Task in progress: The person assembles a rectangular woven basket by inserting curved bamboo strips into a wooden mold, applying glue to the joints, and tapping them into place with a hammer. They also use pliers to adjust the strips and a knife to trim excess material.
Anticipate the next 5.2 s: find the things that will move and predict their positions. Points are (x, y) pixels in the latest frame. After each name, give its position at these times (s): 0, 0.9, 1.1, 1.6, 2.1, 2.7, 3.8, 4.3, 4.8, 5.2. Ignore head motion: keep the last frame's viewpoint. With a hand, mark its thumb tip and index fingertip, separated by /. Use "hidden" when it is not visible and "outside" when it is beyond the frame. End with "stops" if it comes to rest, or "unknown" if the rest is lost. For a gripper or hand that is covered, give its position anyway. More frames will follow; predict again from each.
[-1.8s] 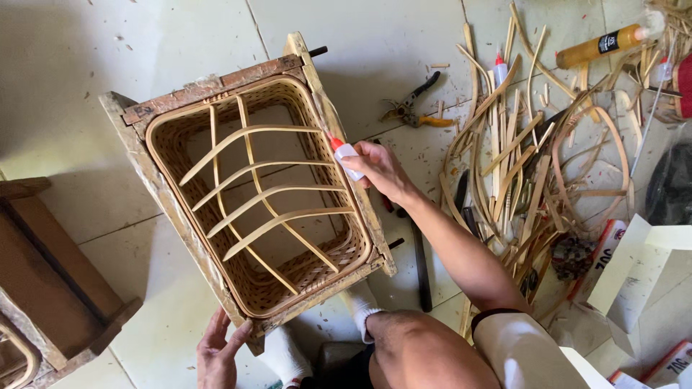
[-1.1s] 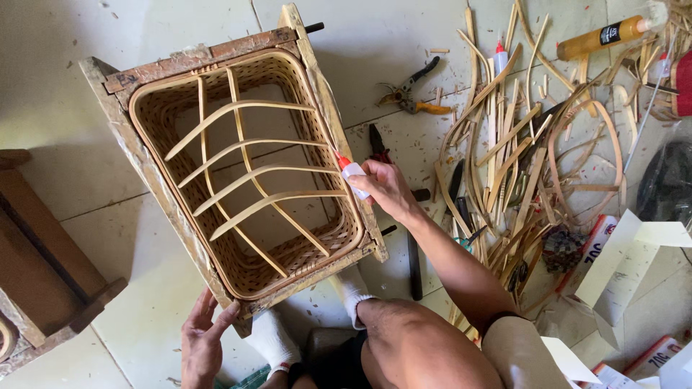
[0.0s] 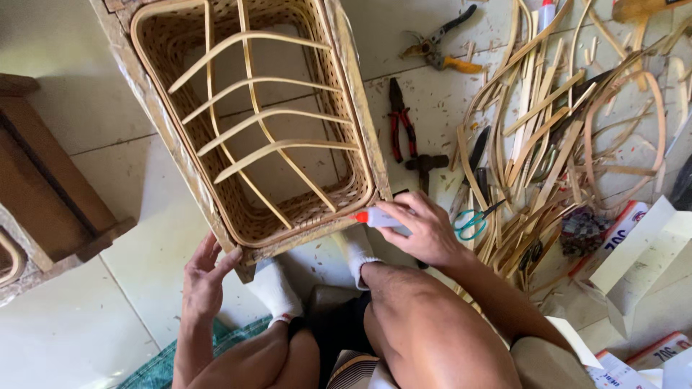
wooden mold with woven basket: (251, 112) (251, 113) (251, 113) (250, 123) (251, 136) (190, 70) (268, 68) (253, 84) (253, 85) (239, 85)
small glue bottle with red cap: (381, 218) (380, 209) (397, 200) (447, 98) (444, 102) (444, 102) (444, 102) (453, 107) (478, 84) (352, 111)
left hand: (239, 255)/(225, 221) (237, 251)/(222, 219) (237, 252)/(223, 220) (135, 166)/(164, 160) (109, 40)/(144, 44) outside (261, 195)/(227, 175) (175, 177)/(144, 155) (205, 152)/(179, 129) (157, 129)/(119, 48)
right hand: (381, 228)/(379, 203) (391, 218)/(386, 197) (404, 207)/(403, 188) (429, 96)/(439, 85) (377, 59)/(356, 70) outside (354, 179)/(354, 166) (429, 105)/(455, 89) (451, 88)/(471, 68) (341, 132)/(331, 100)

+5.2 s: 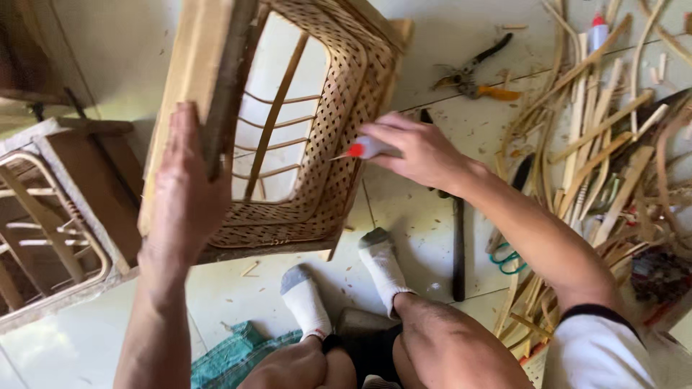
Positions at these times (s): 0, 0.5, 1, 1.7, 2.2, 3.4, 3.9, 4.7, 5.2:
wooden mold with woven basket: (276, 124) (275, 142) (271, 138) (274, 134) (273, 125) (272, 119) (300, 101) (325, 95) (324, 89)
small glue bottle with red cap: (371, 148) (315, 159) (303, 167) (315, 144) (325, 120) (393, 86) (493, 129) stops
left hand: (206, 164)/(180, 101) (217, 194)/(216, 116) (226, 184)/(214, 109) (218, 183)/(211, 109) (225, 178)/(210, 111) (217, 159)/(196, 103) (232, 149)/(226, 121) (267, 186)/(267, 178) (334, 223)/(312, 186)
right hand: (371, 162)/(362, 132) (330, 149)/(315, 144) (326, 169)/(309, 157) (335, 137)/(311, 127) (336, 112)/(330, 107) (396, 97)/(402, 75) (478, 121)/(492, 113) (416, 195)/(440, 152) (416, 177)/(433, 170)

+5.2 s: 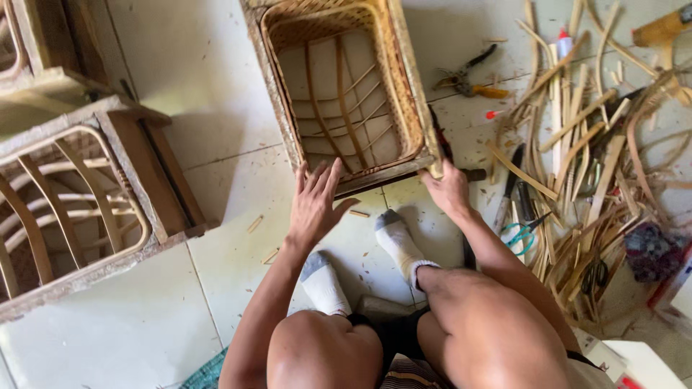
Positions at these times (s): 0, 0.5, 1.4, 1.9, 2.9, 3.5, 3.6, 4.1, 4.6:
wooden mold with woven basket: (341, 92) (341, 123) (342, 126) (342, 126) (334, 123) (347, 125) (351, 128) (351, 123) (347, 115)
knife with long wooden handle: (507, 194) (507, 194) (498, 202) (507, 243) (487, 225) (432, 232) (409, 238) (393, 235) (391, 185)
left hand: (354, 201)/(336, 164) (349, 234)/(337, 214) (365, 225)/(380, 200) (387, 223)/(381, 193) (395, 220)/(409, 190) (299, 220)/(284, 200) (311, 227)/(298, 209) (329, 214)/(300, 192) (332, 207)/(298, 182)
right hand: (420, 171)/(435, 165) (447, 234)/(459, 211) (485, 202)/(510, 185) (494, 239)/(491, 220) (480, 227)/(446, 196) (417, 241)/(397, 216) (389, 247)/(374, 226) (369, 246)/(359, 223) (406, 183)/(366, 173)

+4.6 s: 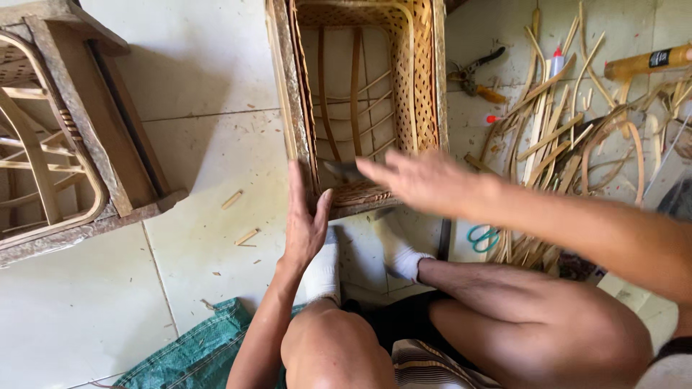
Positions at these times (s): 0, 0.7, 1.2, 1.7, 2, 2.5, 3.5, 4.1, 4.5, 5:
wooden mold with woven basket: (362, 97) (361, 92) (364, 89) (363, 94) (356, 110) (353, 114) (359, 92) (362, 86) (365, 85) (358, 97)
knife with long wooden handle: (389, 178) (330, 34) (259, 36) (446, 6) outside outside (408, 76) (322, 29) (232, 22) (482, 27)
left hand: (329, 194)/(294, 161) (334, 188)/(316, 156) (327, 161)/(283, 129) (332, 145)/(275, 115) (318, 82)/(258, 51) (306, 96)/(253, 62) (325, 177)/(289, 145) (328, 161)/(301, 128) (324, 152)/(277, 125) (328, 146)/(271, 120)
right hand: (409, 180)/(370, 163) (338, 85)/(340, 64) (267, 57)/(282, 57) (383, 21)/(382, 14) outside outside (371, 97)/(334, 87) (328, 81)/(323, 65) (259, 68)/(279, 65) (461, 24)/(452, 8)

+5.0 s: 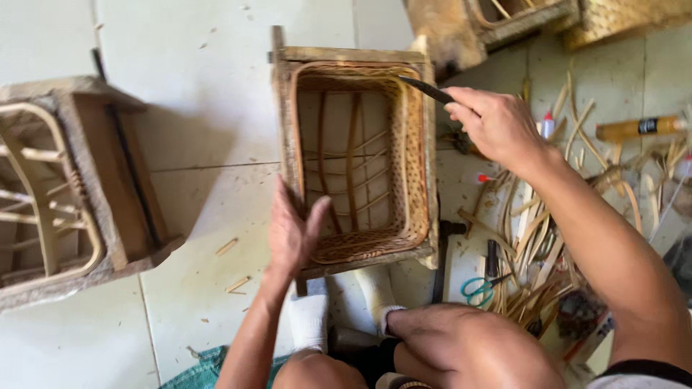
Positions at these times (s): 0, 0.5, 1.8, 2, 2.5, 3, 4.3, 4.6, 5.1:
wooden mold with woven basket: (357, 158) (339, 176) (332, 165) (331, 167) (328, 167) (331, 162) (350, 160) stops
knife with long wooden handle: (470, 108) (477, 95) (460, 152) (457, 148) (459, 148) (474, 199) (457, 273) (450, 280) (457, 269)
left hand: (325, 203)/(273, 176) (291, 182)/(253, 156) (413, 196)/(395, 172) (411, 197)/(394, 173) (406, 201)/(392, 177) (387, 232)/(378, 210) (337, 281)/(349, 258) (328, 279)/(350, 254) (331, 273)/(337, 249)
right hand: (451, 105)/(443, 90) (428, 88)/(433, 95) (430, 115)/(438, 131) (429, 123)/(433, 136) (421, 124)/(431, 136) (444, 156)/(453, 168) (428, 270)/(407, 250) (426, 276)/(404, 252) (426, 269)/(404, 250)

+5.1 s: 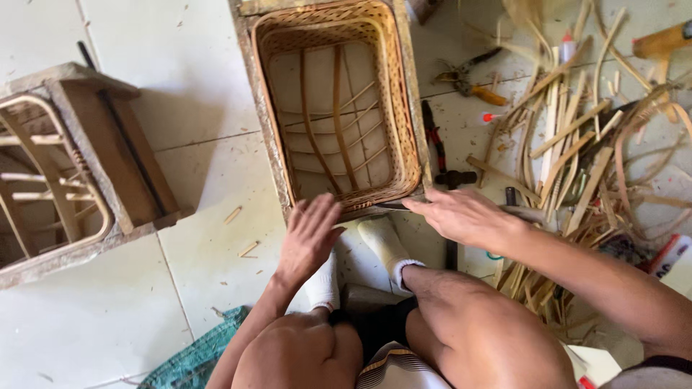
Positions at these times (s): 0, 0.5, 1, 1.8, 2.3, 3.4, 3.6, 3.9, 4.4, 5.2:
wooden mold with woven basket: (333, 106) (341, 107) (341, 107) (335, 107) (335, 108) (309, 128) (304, 123) (301, 124) stops
knife with long wooden handle: (460, 211) (368, 237) (365, 237) (493, 239) (500, 241) (495, 207) stops
left hand: (331, 228)/(331, 202) (293, 214)/(280, 194) (309, 209)/(277, 184) (345, 221)/(350, 194) (321, 202)/(284, 170) (298, 205)/(275, 180) (323, 243)/(317, 213) (321, 243)/(315, 224) (351, 244)/(349, 209) (360, 234)/(364, 205)
right hand: (430, 217)/(405, 199) (361, 251)/(345, 226) (363, 247)/(347, 222) (471, 227)/(478, 202) (476, 223)/(494, 205) (366, 124)/(379, 123) (365, 126)/(379, 114) (410, 162)/(414, 140) (418, 209)/(431, 190) (416, 179)/(412, 164)

